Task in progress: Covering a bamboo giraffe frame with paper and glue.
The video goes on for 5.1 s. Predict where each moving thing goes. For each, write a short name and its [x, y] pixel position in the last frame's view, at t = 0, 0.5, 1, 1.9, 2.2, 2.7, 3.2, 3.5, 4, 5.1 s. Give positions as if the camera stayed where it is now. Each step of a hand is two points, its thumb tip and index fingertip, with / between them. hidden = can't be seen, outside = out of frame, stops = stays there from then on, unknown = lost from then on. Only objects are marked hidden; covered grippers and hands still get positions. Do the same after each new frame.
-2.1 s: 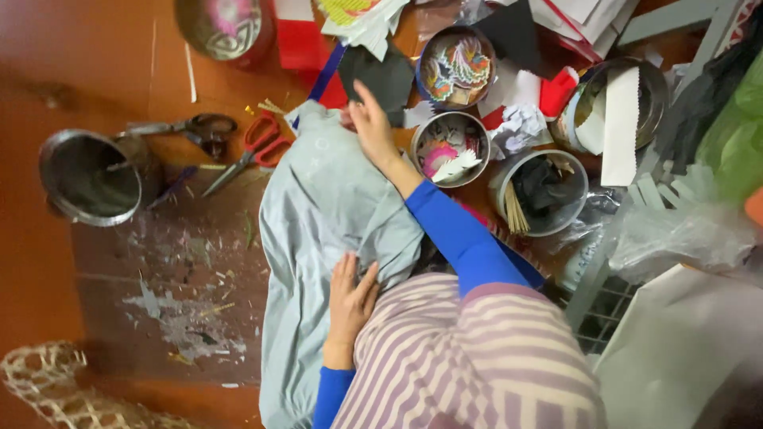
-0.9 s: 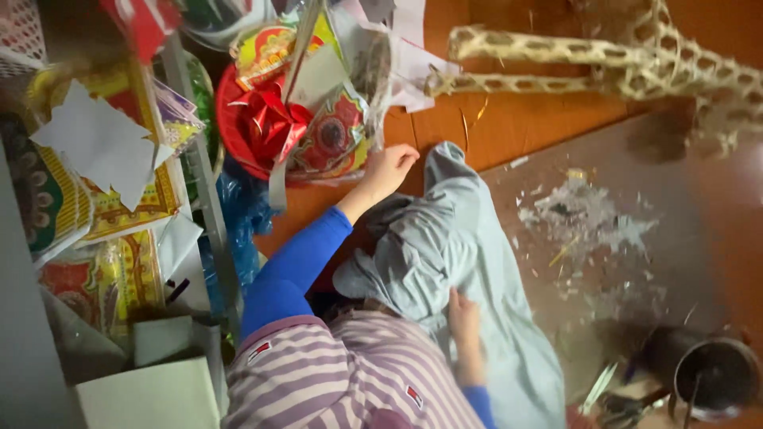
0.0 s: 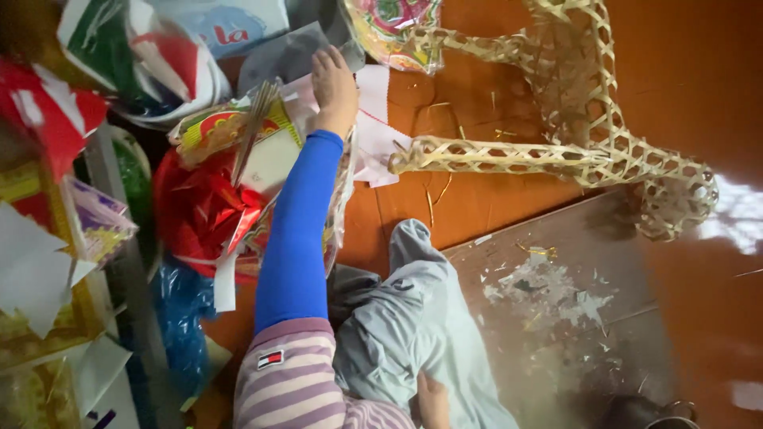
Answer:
long red and white paper strip: hidden [311, 90] [324, 34] [435, 280] [445, 270] [413, 239] [398, 195] [368, 178] outside outside
grey checker-patterned paper sheet: hidden hidden hidden [531, 303] [533, 297] [533, 297] [504, 281] [477, 231] [469, 270] [506, 371]
long grey paper sheet with round emblem: hidden hidden hidden outside [585, 395] [617, 380] [617, 413] outside stops
folded grey paper sheets: [286, 57] [287, 73] outside outside [555, 405] [606, 410] [567, 368] [565, 359] [601, 412] [601, 412]
left hand: [352, 79]/[334, 47] [338, 58]/[341, 66] outside [477, 403]/[499, 409] [423, 243]/[419, 240] [399, 239]/[408, 220] [347, 149]/[350, 147] [326, 142]/[331, 129] outside [474, 390]/[475, 380]
right hand: [420, 371]/[418, 384] [411, 373]/[406, 387] [418, 349]/[412, 361] [509, 393]/[504, 385] [512, 393]/[516, 389] [568, 393]/[580, 393] [541, 403]/[559, 409] [541, 403]/[562, 408] outside outside

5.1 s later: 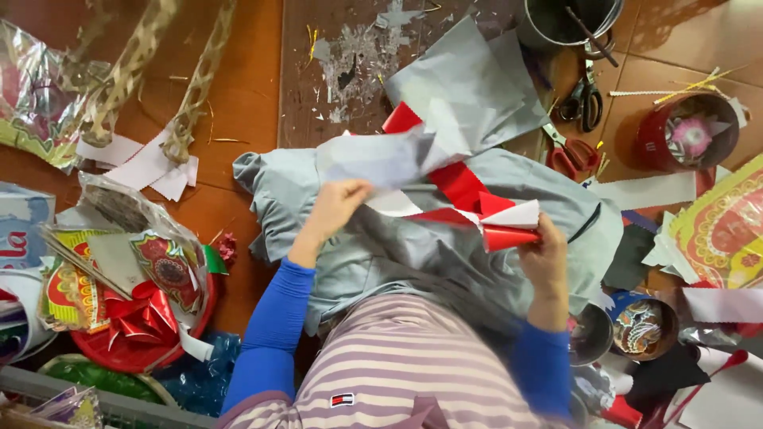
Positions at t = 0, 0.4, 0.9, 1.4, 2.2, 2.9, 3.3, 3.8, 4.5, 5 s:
long red and white paper strip: [467, 200] [580, 217] hidden hidden hidden [709, 241] stops
grey checker-patterned paper sheet: [387, 153] [376, 96] [354, 100] [349, 113] [410, 174] [401, 186] [393, 170] [400, 147] [394, 151] [387, 144]
left hand: [369, 195]/[370, 188] [296, 152]/[304, 153] [298, 148]/[304, 148] [339, 154]/[341, 138] [331, 144]/[352, 143] [343, 182]/[319, 143] [324, 133]/[318, 114] [331, 138]/[322, 123] [352, 151]/[348, 134] [339, 147]/[335, 129]
right hand: [522, 233]/[520, 219] [642, 233]/[657, 220] unknown

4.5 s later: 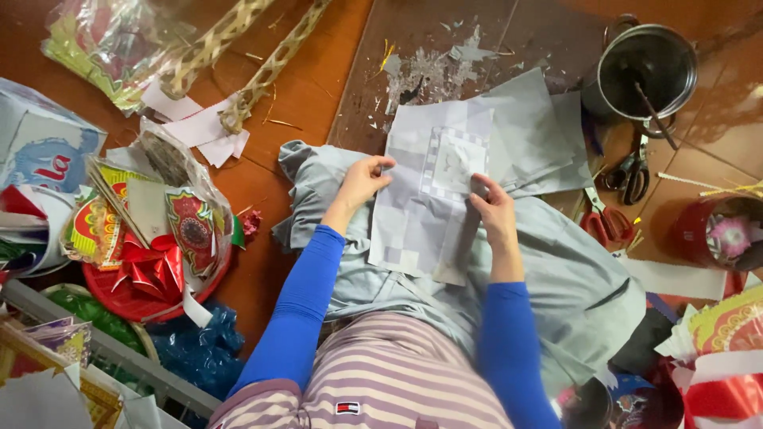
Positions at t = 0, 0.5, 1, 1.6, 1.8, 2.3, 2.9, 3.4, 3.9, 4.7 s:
grey checker-patterned paper sheet: [432, 191] [429, 184] [437, 186] [545, 196] [691, 373] [610, 422] stops
long grey paper sheet with round emblem: [566, 143] [566, 143] [566, 143] [566, 143] [566, 143] [566, 143] [566, 143] [518, 151] [422, 132] [234, 153]
folded grey paper sheets: [519, 125] [519, 125] [519, 125] [519, 125] [519, 125] [519, 125] [495, 93] [423, 93] [607, 156] [482, 190]
left hand: [392, 180]/[393, 163] [383, 174]/[384, 158] [379, 131]/[387, 131] [421, 180]/[430, 146] [433, 140]/[434, 121] [442, 133]/[430, 104] [436, 159]/[435, 119] [416, 133]/[432, 136] [361, 125]/[375, 121] [193, 150]/[184, 135]
right hand: [470, 196]/[474, 174] [479, 191]/[484, 170] [488, 194]/[494, 173] [571, 234]/[584, 220] [689, 408]/[716, 400] [589, 257]/[594, 248] [490, 131]/[489, 145] [435, 147]/[435, 140] [615, 222]/[610, 231] [534, 216]/[534, 211]

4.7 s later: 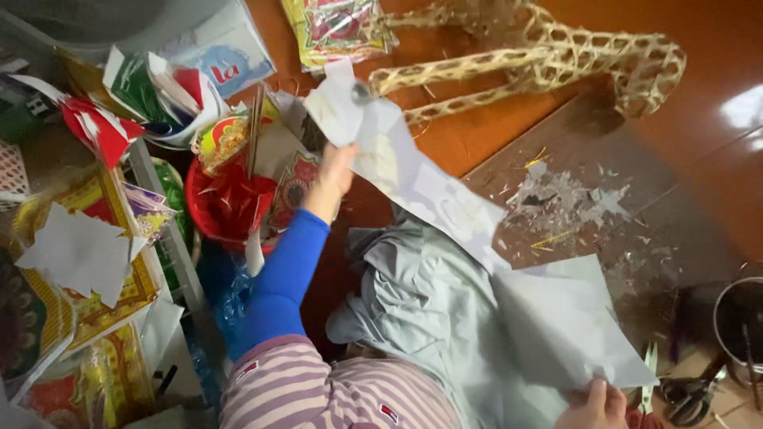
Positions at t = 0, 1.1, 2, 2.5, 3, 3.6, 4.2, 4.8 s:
red-handled scissors: [647, 408] [647, 408] [656, 428] [515, 353] [536, 314] [553, 290] [567, 259] [668, 398]
long grey paper sheet with round emblem: [399, 167] [341, 118] stops
folded grey paper sheets: [566, 324] [730, 306] [590, 271] [593, 265] [581, 254] [571, 250] [564, 249] [598, 272]
left hand: [358, 141]/[358, 125] [543, 269]/[572, 283] [516, 262]/[516, 268] [527, 259]/[524, 272] [523, 258]/[520, 269] [514, 260]/[513, 269] [506, 257]/[503, 269] [546, 275]/[548, 287]
right hand: [602, 378]/[602, 374] [658, 354]/[663, 354] outside [511, 353]/[485, 343] [526, 303]/[504, 307] [538, 283]/[517, 285] [542, 245]/[530, 257] [634, 400]/[639, 399]

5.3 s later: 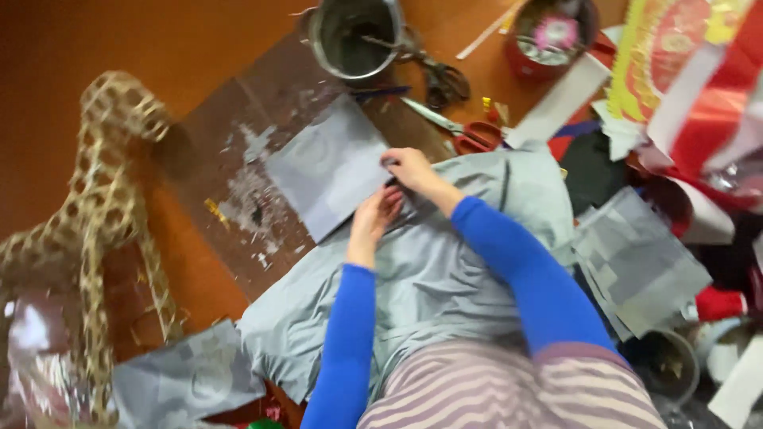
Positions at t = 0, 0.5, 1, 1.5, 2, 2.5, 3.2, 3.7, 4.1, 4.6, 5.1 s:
grey checker-patterned paper sheet: [638, 262] [638, 262] [638, 262] [638, 262] [638, 262] [644, 191] [402, 216] outside outside outside hidden
folded grey paper sheets: [334, 167] [317, 154] [310, 165] [304, 185] [366, 157] stops
left hand: [380, 186]/[393, 188] [289, 206]/[290, 212] [281, 227]/[283, 221] [265, 236]/[266, 232] [263, 246]/[262, 244] [286, 215]/[286, 212] [330, 248]/[326, 222] [449, 271]/[462, 256] [499, 288]/[519, 275] stops
right hand: [387, 167]/[381, 161] [362, 162]/[360, 159] [331, 168]/[311, 149] [311, 173]/[316, 173] [450, 126]/[447, 109] [596, 217]/[604, 212] [453, 210]/[462, 161] [734, 199]/[730, 201] outside [729, 220]/outside outside

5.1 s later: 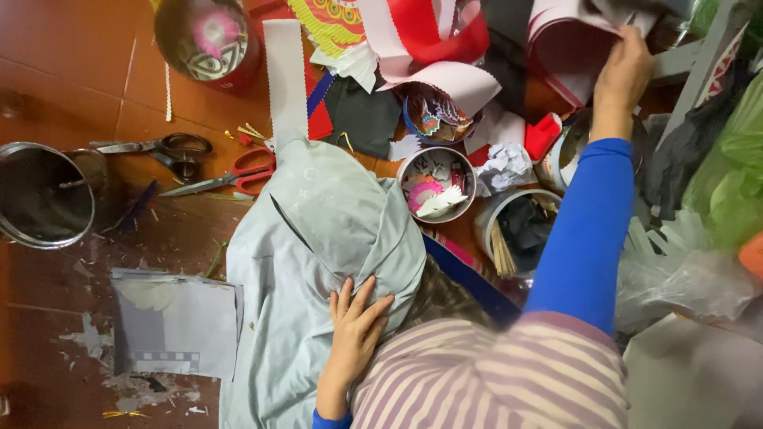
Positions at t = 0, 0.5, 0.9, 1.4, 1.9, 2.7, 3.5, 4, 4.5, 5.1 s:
stack of white and red paper sheets: [584, 42] [559, 91] [495, 99] [495, 99] [495, 99] hidden hidden hidden hidden hidden
left hand: [383, 319]/[389, 299] [388, 331]/[390, 317] [318, 370]/[316, 352] [328, 398]/[337, 399] outside [330, 391]/[333, 388] outside [351, 427]/[345, 426] [325, 426]/[320, 424] [328, 413]/[325, 413]
right hand: [625, 38]/[622, 22] [526, 83]/[534, 77] [414, 166]/[418, 166] [247, 352]/[246, 347] [272, 304]/[274, 298] [226, 252]/[230, 237] [231, 257]/[233, 244] [225, 255]/[226, 242] [210, 250]/[213, 238] [208, 255]/[211, 242]

